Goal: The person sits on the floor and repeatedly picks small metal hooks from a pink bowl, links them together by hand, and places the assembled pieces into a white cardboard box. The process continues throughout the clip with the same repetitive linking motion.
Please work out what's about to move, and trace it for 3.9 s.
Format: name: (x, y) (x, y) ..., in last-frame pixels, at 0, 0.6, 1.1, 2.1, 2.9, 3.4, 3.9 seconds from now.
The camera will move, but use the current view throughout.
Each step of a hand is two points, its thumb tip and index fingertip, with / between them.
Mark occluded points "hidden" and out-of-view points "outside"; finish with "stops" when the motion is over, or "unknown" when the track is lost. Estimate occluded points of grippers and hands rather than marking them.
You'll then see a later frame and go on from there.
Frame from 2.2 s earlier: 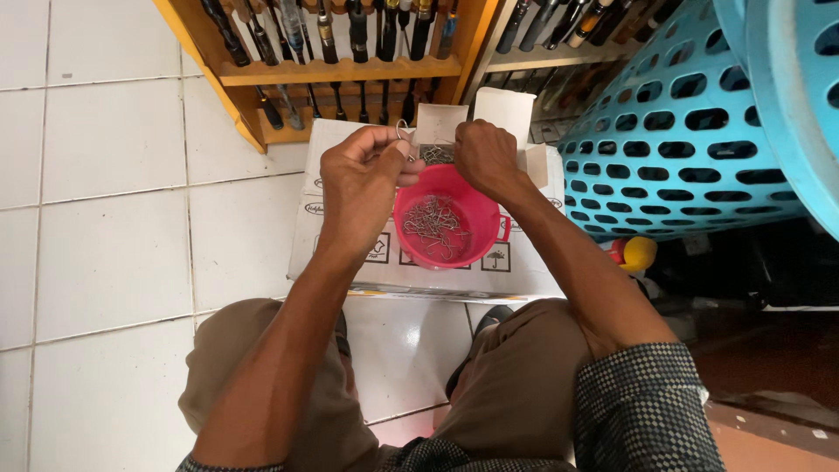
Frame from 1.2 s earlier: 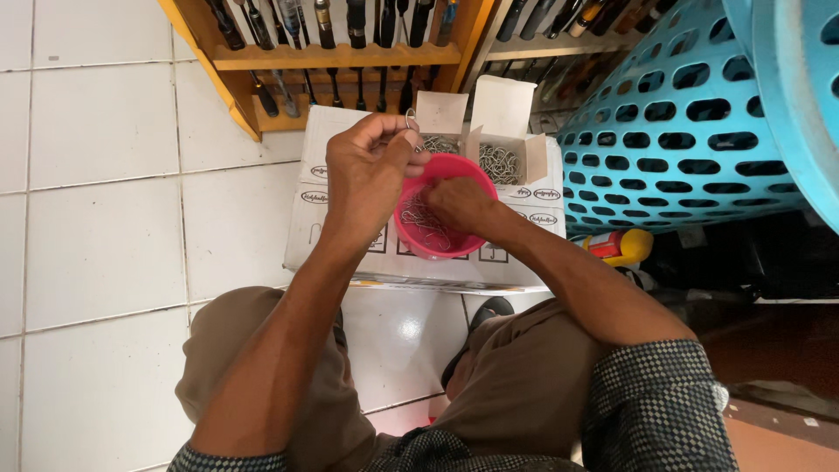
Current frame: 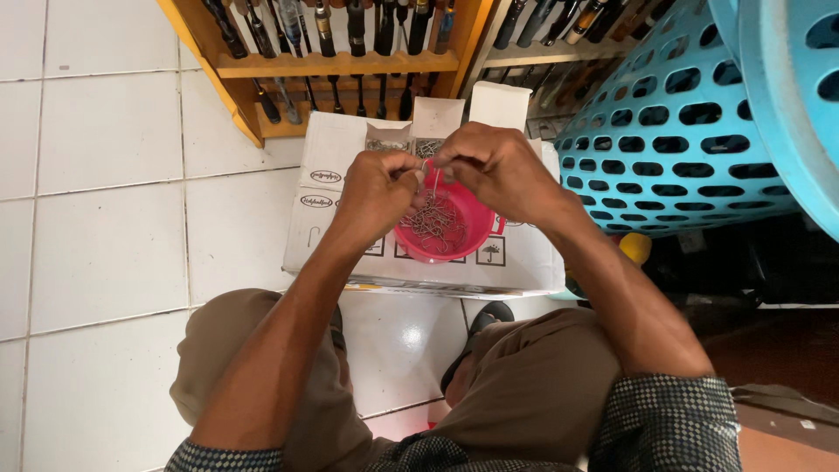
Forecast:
silver metal hook: (437, 180) (434, 159) hidden hidden hidden hidden hidden
left hand: (419, 175)/(429, 171) (419, 174)/(428, 171) (394, 159)/(406, 153) (401, 158)/(412, 157) (405, 161)/(415, 158) (405, 160)/(415, 157) (406, 172)/(419, 171)
right hand: (450, 167)/(435, 168) (443, 159)/(427, 152) (461, 135)/(456, 134) (426, 210)/(430, 212) (422, 230)/(421, 223) (431, 213)/(434, 212) (449, 202)/(439, 205)

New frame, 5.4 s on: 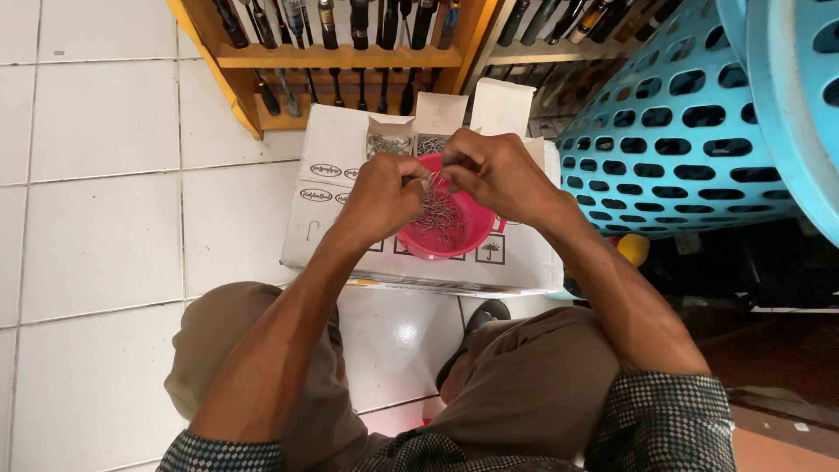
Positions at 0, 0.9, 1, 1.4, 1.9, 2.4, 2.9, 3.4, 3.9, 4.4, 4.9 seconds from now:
silver metal hook: (431, 180) (387, 113) (386, 115) (390, 123) (413, 138) (416, 140) (420, 148) (422, 155) (429, 167) (437, 171) (439, 172)
silver metal hook: hidden hidden hidden hidden hidden hidden hidden (436, 195) (439, 199) (451, 181) (447, 180)
left hand: (418, 185)/(434, 184) (371, 130)/(385, 120) (370, 129)/(385, 122) (377, 139)/(391, 133) (404, 148)/(420, 143) (406, 152)/(422, 145) (408, 159)/(425, 154) (410, 169)/(426, 162) (419, 175)/(433, 171) (426, 180)/(436, 181) (431, 180)/(442, 180)
right hand: (447, 173)/(443, 167) (395, 128)/(399, 126) (396, 129)/(400, 131) (404, 161)/(397, 164) (429, 226)/(413, 205) (423, 217)/(426, 222) (437, 201)/(429, 204) (439, 190)/(431, 191) (451, 178)/(442, 175) (461, 166)/(455, 165) (449, 169)/(442, 172)

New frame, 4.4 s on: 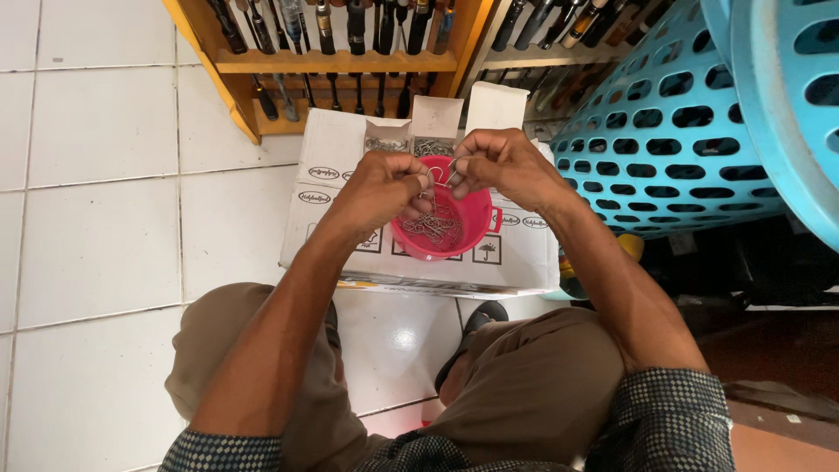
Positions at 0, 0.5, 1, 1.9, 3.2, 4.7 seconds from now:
silver metal hook: (434, 172) (436, 173) (426, 167) (427, 158) (434, 151) (428, 146)
silver metal hook: (448, 181) (444, 181) (436, 169) (445, 156) (455, 140) (440, 151)
left hand: (424, 180)/(433, 181) (428, 180)/(439, 180) (418, 163)/(430, 162) (422, 169)/(431, 164) (429, 160)/(440, 160) (420, 150)/(430, 146)
right hand: (458, 166)/(452, 165) (446, 169)/(439, 172) (445, 175)/(438, 172) (462, 155)/(452, 154) (472, 143)/(472, 144) (450, 161)/(448, 157)

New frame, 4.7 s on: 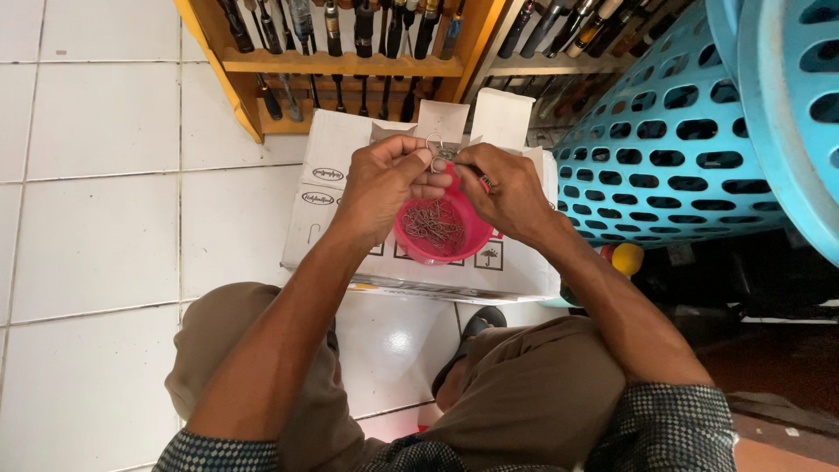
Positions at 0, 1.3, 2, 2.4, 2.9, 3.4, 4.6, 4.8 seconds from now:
silver metal hook: (435, 151) (435, 147) (409, 128) (403, 123) (408, 132) (413, 132) (437, 178) (438, 177)
silver metal hook: (447, 156) (443, 148) (453, 143) (457, 136) hidden hidden hidden hidden
left hand: (427, 154)/(437, 150) (434, 155)/(444, 153) (406, 142)/(416, 134) (398, 135)/(408, 127) (403, 141)/(416, 133) (405, 141)/(419, 134) (431, 186)/(442, 182) (430, 182)/(439, 178)
right hand: (457, 165)/(455, 162) (447, 161)/(441, 167) (452, 163)/(453, 166) (469, 146)/(476, 150) (448, 148)/(443, 146) (434, 236)/(434, 222) (457, 195)/(445, 196) (455, 195)/(443, 195)

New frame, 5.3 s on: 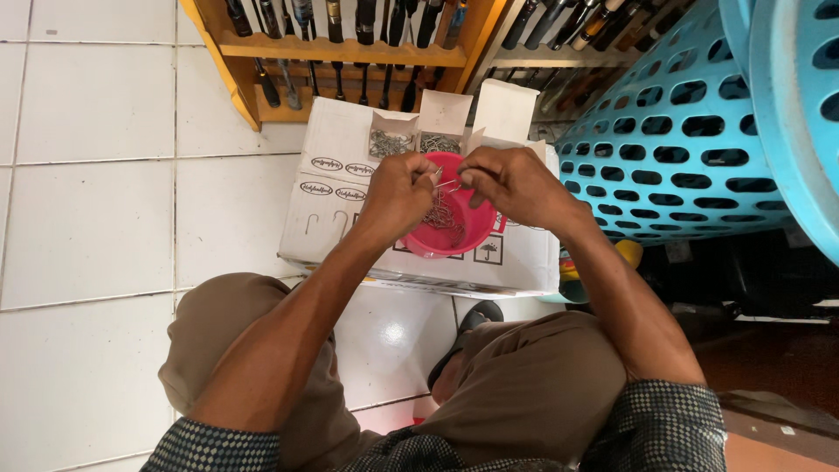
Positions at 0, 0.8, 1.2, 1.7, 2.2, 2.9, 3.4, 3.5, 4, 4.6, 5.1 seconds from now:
silver metal hook: (438, 173) (443, 175) (444, 172) (448, 170) (450, 165) (452, 168) (452, 165) (451, 161) (429, 145) (413, 122) (414, 122)
silver metal hook: (450, 184) (455, 178) (455, 168) (455, 167) (456, 173) (458, 170) (459, 165) (461, 161) (474, 135) hidden hidden
left hand: (434, 178)/(442, 178) (437, 180)/(447, 179) (438, 177)/(448, 171) (444, 175)/(455, 173) (440, 170)/(453, 170) (442, 172)/(455, 172) (444, 173)/(456, 171) (442, 171)/(454, 169) (420, 155)/(430, 153) (400, 133)/(416, 133) (403, 132)/(420, 131)
right hand: (467, 175)/(455, 177) (468, 173)/(461, 175) (467, 176)/(454, 168) (462, 165)/(452, 157) (455, 189)/(448, 188) (464, 187)/(449, 174) (462, 171)/(455, 167) (466, 166)/(462, 164) (476, 137)/(475, 139) (463, 131)/(454, 131) (435, 204)/(424, 196)

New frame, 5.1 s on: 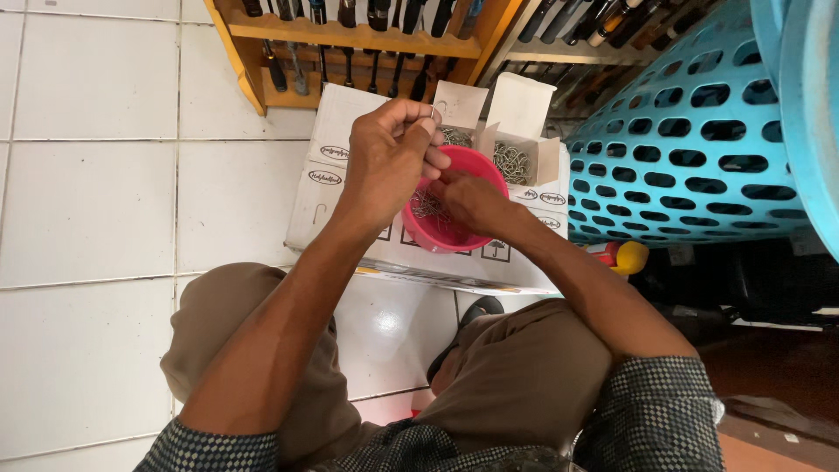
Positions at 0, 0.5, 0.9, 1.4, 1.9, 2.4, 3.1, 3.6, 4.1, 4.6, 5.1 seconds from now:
silver metal hook: (435, 114) (440, 116) (445, 141) (450, 155) (447, 160) (446, 163) (403, 112) (401, 108) (406, 112) (414, 124) hidden
silver metal hook: hidden hidden (458, 185) (465, 173) (453, 165) (453, 166) hidden hidden hidden hidden hidden
left hand: (424, 123)/(441, 124) (427, 128)/(443, 128) (435, 148)/(450, 147) (441, 164)/(454, 165) (442, 166)/(454, 164) (439, 168)/(453, 166) (389, 124)/(407, 117) (385, 121)/(403, 114) (390, 125)/(408, 122) (401, 134)/(417, 132) (409, 142)/(423, 141)
right hand: (445, 198)/(434, 189) (451, 205)/(449, 202) (471, 184)/(460, 187) (472, 176)/(470, 155) (456, 166)/(452, 159) (456, 163)/(454, 147) (428, 143)/(421, 133) (409, 130)/(413, 130) (425, 173)/(429, 180) (436, 198)/(442, 199) (447, 211)/(440, 205)

